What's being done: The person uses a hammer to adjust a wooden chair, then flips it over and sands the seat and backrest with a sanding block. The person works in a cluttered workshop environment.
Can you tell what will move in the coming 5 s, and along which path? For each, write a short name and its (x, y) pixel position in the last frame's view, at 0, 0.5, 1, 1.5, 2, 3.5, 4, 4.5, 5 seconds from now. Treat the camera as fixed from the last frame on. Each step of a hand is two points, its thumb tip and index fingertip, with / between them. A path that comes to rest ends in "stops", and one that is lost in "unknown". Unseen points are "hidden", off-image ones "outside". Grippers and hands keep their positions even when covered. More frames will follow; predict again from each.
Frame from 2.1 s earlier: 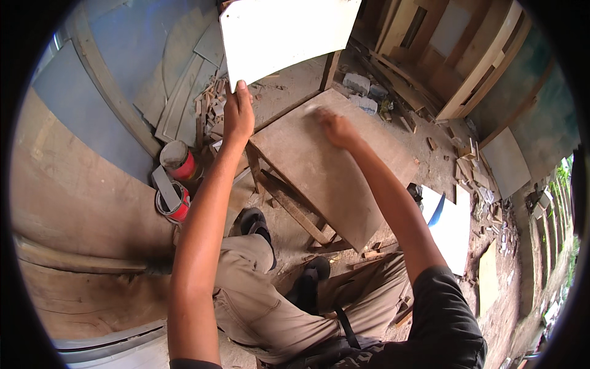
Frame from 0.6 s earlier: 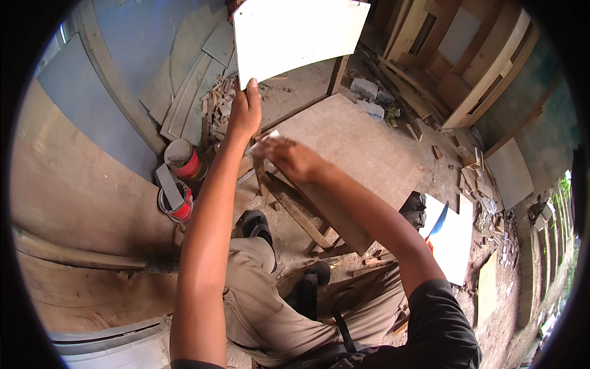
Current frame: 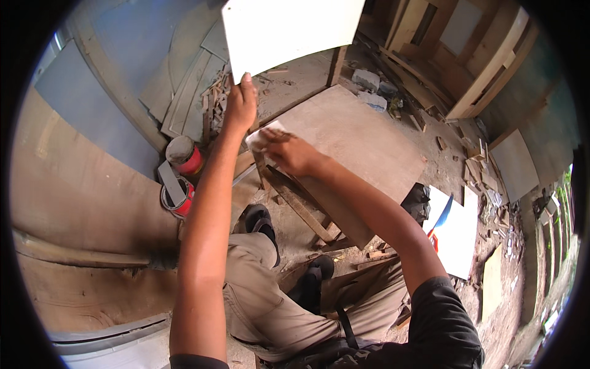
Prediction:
wooden chair with white backrest: (336, 155) (336, 151) (332, 148) (331, 149) (332, 150) (337, 147) (348, 151) (347, 151) (339, 154)
white sanding block: (264, 135) (265, 156) (292, 109) (321, 92) (382, 124) (309, 142) (321, 112) (302, 113) (312, 100)
left hand: (247, 73)/(255, 93) (245, 75)/(246, 78) (247, 76)/(247, 79) (247, 79)/(250, 89) (236, 85)/(244, 97) (236, 77)/(244, 98) (251, 72)/(259, 93) (252, 71)/(258, 91) (245, 73)/(252, 93)
right hand: (269, 156)/(258, 142) (269, 168)/(267, 159) (291, 120)/(285, 109) (327, 103)/(323, 96) (385, 132)/(383, 125) (308, 165)/(297, 146) (326, 125)/(319, 114) (302, 129)/(294, 118) (311, 108)/(309, 101)

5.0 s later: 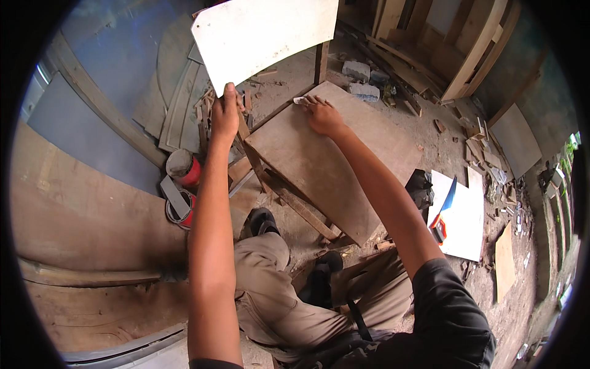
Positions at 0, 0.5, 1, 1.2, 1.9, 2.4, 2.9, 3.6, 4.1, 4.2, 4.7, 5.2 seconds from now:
white sanding block: (301, 101) (269, 132) (273, 132) (288, 111) (272, 140) (294, 174) (313, 201) (368, 161) (338, 227) (361, 192) (390, 164) (334, 154)
left hand: (229, 84)/(239, 103) (232, 81)/(242, 101) (230, 84)/(239, 103) (227, 86)/(237, 105) (216, 87)/(228, 104) (221, 84)/(230, 99) (220, 84)/(228, 100) (222, 85)/(233, 101) (224, 92)/(230, 109) (220, 91)/(227, 108) (225, 90)/(232, 107) (221, 93)/(228, 109)
right hand: (301, 109)/(299, 102) (280, 147)/(278, 140) (277, 152)/(268, 146) (282, 135)/(278, 130) (275, 160)/(265, 153) (298, 199)/(289, 188) (321, 225)/(307, 210) (373, 182)/(366, 165) (348, 248)/(333, 233) (371, 209)/(361, 195) (395, 180)/(391, 164) (344, 169)/(335, 152)

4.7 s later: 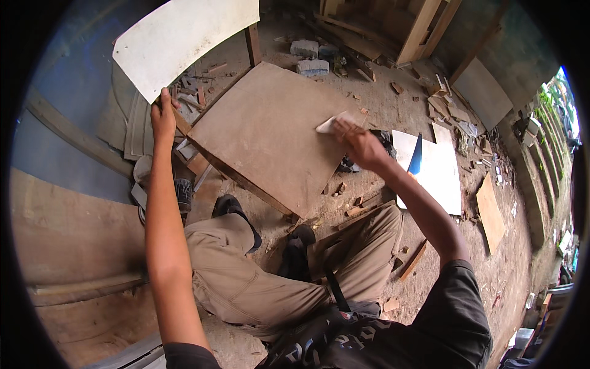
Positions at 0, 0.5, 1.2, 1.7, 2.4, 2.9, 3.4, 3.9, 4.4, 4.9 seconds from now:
wooden chair with white backrest: (274, 129) (265, 133) (259, 133) (265, 126) (273, 126) (266, 123) (274, 123) stops
white sanding block: (333, 125) (275, 126) (224, 101) (207, 113) (245, 91) (228, 95) (279, 82) (342, 74) (339, 80) (341, 80)
left hand: (165, 89)/(176, 103) (161, 93)/(172, 106) (175, 86)/(179, 96) (178, 81)/(181, 89) (179, 79)/(183, 92) (170, 82)/(178, 96) (177, 79)/(182, 90) (241, 126)/(207, 123) (304, 65)/(300, 64) (322, 140)/(324, 120)
right hand: (341, 139)/(335, 124) (287, 138)/(277, 124) (242, 111)/(232, 108) (214, 123)/(205, 117) (250, 115)/(242, 109) (241, 101)/(231, 97) (378, 99)/(377, 97) (347, 89)/(345, 79) (341, 93)/(341, 82) (341, 93)/(341, 83)

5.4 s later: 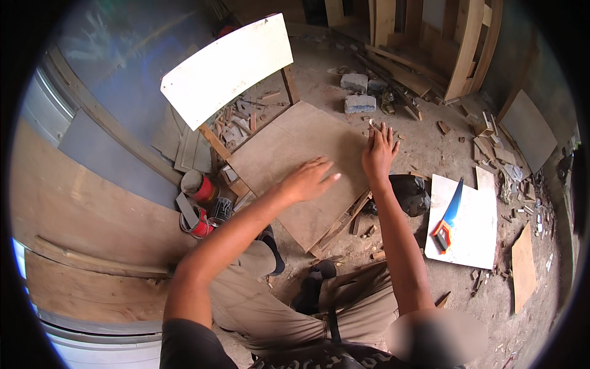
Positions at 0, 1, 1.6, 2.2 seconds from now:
white sanding block: (372, 124) (363, 119) (302, 231) (250, 156)
left hand: (329, 175)/(321, 158) (205, 105)/(185, 95) (257, 222)/(281, 210) (288, 220)/(302, 208)
right hand: (372, 136)/(374, 127) (368, 137)/(364, 125) (307, 251)/(289, 237) (246, 172)/(240, 165)

